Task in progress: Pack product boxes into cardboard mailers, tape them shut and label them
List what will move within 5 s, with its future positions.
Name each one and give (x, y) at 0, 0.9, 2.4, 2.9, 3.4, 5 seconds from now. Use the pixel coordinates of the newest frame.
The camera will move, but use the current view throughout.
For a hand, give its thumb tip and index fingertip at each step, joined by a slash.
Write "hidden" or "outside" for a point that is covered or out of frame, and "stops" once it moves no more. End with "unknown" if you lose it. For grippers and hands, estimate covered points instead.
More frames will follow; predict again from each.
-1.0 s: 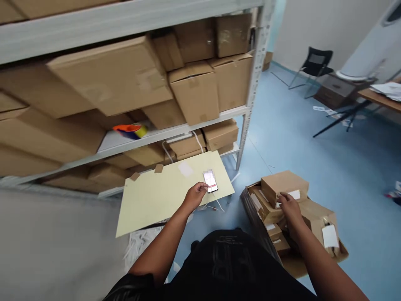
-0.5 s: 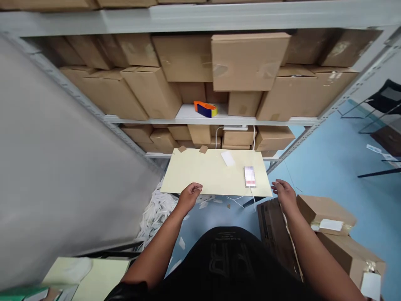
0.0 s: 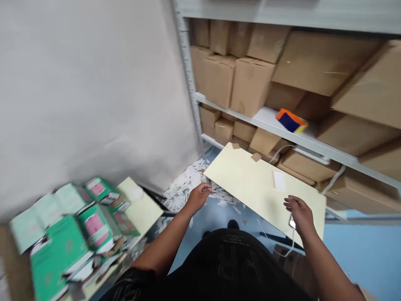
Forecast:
green product box: (60, 253) (60, 253) (48, 260) outside outside (243, 162)
left hand: (210, 190)/(212, 189) (148, 286)/(148, 279) (69, 254)/(70, 255) (8, 289)/(38, 268) (20, 296)/(60, 264) (240, 165)/(244, 165)
right hand: (288, 199)/(287, 198) (194, 208)/(196, 205) (82, 242)/(87, 245) (74, 242)/(84, 243) (89, 242)/(89, 214) unknown

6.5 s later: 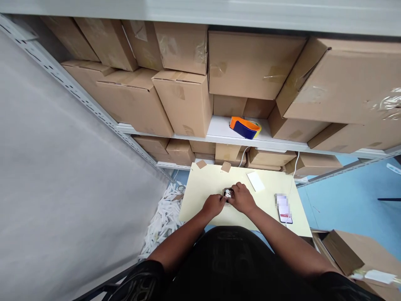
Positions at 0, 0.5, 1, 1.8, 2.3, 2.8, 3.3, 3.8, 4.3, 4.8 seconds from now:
green product box: (228, 195) (227, 196) (228, 194) (237, 197) stops
pale blue bottle: (228, 193) (227, 194) (231, 187) (239, 181) (245, 186) (256, 188) (260, 192) (243, 197) (229, 197) (224, 194)
left hand: (225, 197)/(223, 204) (226, 197)/(224, 204) (226, 195)/(224, 198) (228, 193)/(229, 184) (230, 192)/(240, 193) (244, 196)/(252, 193) (250, 203)/(253, 195) (233, 212)/(234, 197) (225, 218)/(224, 196) (222, 211)/(226, 192)
right hand: (230, 197)/(231, 192) (228, 200)/(231, 195) (232, 193)/(234, 183) (259, 171)/(246, 168) (258, 176)/(245, 170) (267, 177)/(257, 169) (268, 179)/(258, 177) (247, 186)/(246, 177) (230, 189)/(236, 180) (244, 184)/(240, 177)

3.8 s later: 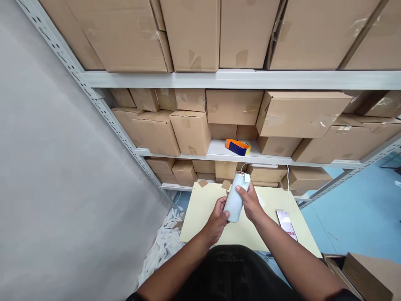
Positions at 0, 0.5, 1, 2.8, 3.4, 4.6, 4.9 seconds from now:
green product box: (237, 210) (237, 210) (237, 210) (235, 205) (238, 206) (246, 207) (245, 205)
pale blue bottle: (237, 197) (225, 198) (221, 196) (246, 193) (247, 195) (246, 206) hidden
left hand: (228, 210)/(231, 200) (222, 215)/(222, 200) (220, 210)/(223, 197) (232, 202)/(228, 205) (234, 205)/(231, 208) (241, 207)/(242, 205) (242, 211)/(238, 202)
right hand: (238, 186)/(239, 182) (225, 190)/(230, 185) (236, 185)/(234, 183) (247, 190)/(254, 181) (250, 193)/(257, 186) (253, 212)/(251, 202) (250, 215)/(250, 201)

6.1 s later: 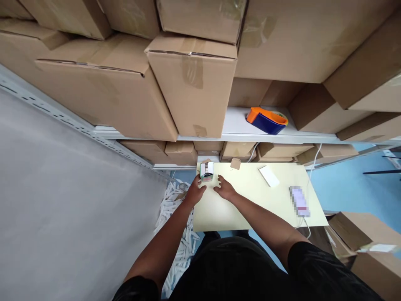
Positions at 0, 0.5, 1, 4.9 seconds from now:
left hand: (205, 187)/(202, 174) (238, 213)/(239, 208) (269, 212)/(268, 208) outside
right hand: (215, 189)/(217, 177) (262, 215)/(260, 214) (286, 212)/(282, 211) (245, 291)/(237, 268)

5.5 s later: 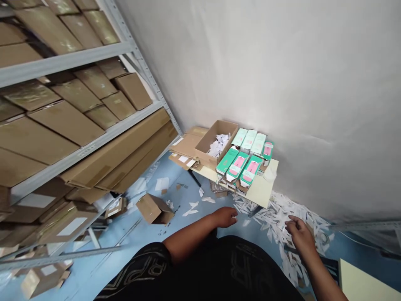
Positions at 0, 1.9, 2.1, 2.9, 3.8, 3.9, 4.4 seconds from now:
cardboard mailer box: (190, 142) (178, 132) (175, 130) (152, 94) outside outside outside
left hand: (236, 221)/(237, 218) (177, 148)/(173, 145) (174, 146)/(173, 143) (146, 116)/(152, 113) (269, 227)/(265, 214) (282, 233)/(278, 222) outside/(390, 300)
right hand: (286, 220)/(287, 217) (191, 150)/(195, 154) (182, 148)/(187, 151) (187, 164)/(191, 166) outside outside outside

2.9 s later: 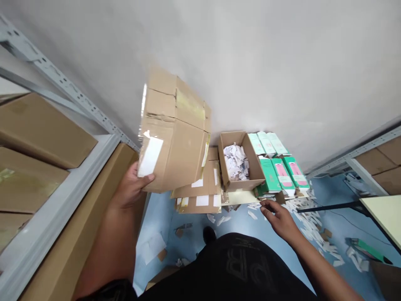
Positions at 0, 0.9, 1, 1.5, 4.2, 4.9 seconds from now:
cardboard mailer box: (175, 134) outside outside outside outside outside
left hand: (155, 176)/(150, 163) outside outside outside outside outside
right hand: (261, 209)/(260, 206) outside outside outside outside outside

